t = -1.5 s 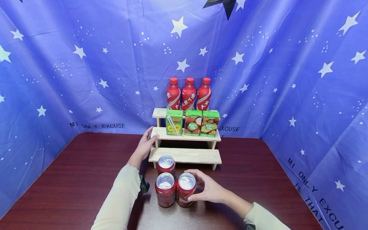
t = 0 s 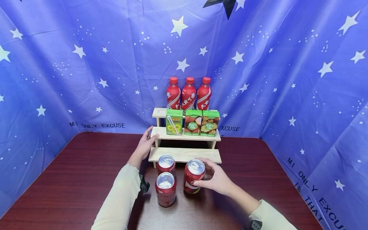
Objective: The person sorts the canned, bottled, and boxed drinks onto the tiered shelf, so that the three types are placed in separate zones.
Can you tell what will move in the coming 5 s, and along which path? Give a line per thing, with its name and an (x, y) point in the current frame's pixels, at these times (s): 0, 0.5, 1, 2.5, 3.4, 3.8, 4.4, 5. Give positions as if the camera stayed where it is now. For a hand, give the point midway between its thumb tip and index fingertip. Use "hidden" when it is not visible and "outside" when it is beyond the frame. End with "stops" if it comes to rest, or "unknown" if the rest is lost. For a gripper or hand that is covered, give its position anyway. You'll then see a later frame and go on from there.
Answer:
red cola can: (194, 176) (194, 164) (191, 154) (174, 145) stops
right hand: (197, 171) (197, 159) (194, 149) (177, 138) (174, 138) (176, 138) (178, 140) (183, 144)

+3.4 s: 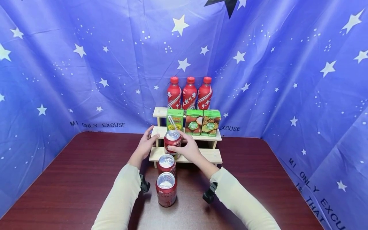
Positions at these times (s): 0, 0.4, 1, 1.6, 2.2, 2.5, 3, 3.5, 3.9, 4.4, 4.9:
red cola can: (167, 189) (167, 189) (167, 189) (167, 189) (167, 189) (167, 189) (167, 189) (166, 189) (166, 189) (168, 190) (176, 188)
right hand: (175, 138) (176, 138) (178, 140) (184, 144) (182, 162) (179, 174) (175, 181) (169, 187) (168, 187) (171, 188) (178, 186)

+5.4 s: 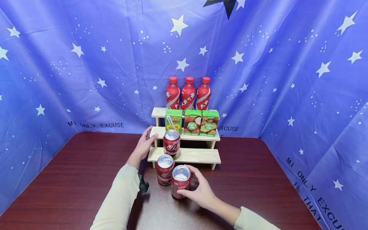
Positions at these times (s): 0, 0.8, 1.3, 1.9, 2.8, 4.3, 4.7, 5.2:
red cola can: (181, 182) (189, 172) (192, 163) (194, 154) (193, 147) stops
right hand: (183, 179) (193, 168) (197, 159) (198, 151) (197, 143) (198, 147) (191, 161) (174, 172)

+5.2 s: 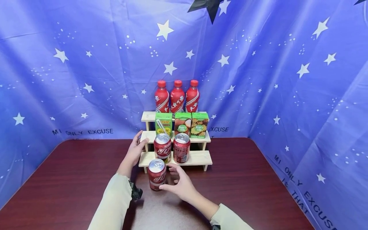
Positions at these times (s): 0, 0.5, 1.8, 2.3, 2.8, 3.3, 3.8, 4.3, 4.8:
red cola can: (157, 175) (157, 175) (169, 177) (187, 173) (200, 164) (204, 157) (203, 152) (202, 149) (201, 149)
right hand: (166, 175) (161, 174) (172, 174) (190, 171) (204, 162) (209, 154) (207, 149) (206, 146) (205, 145)

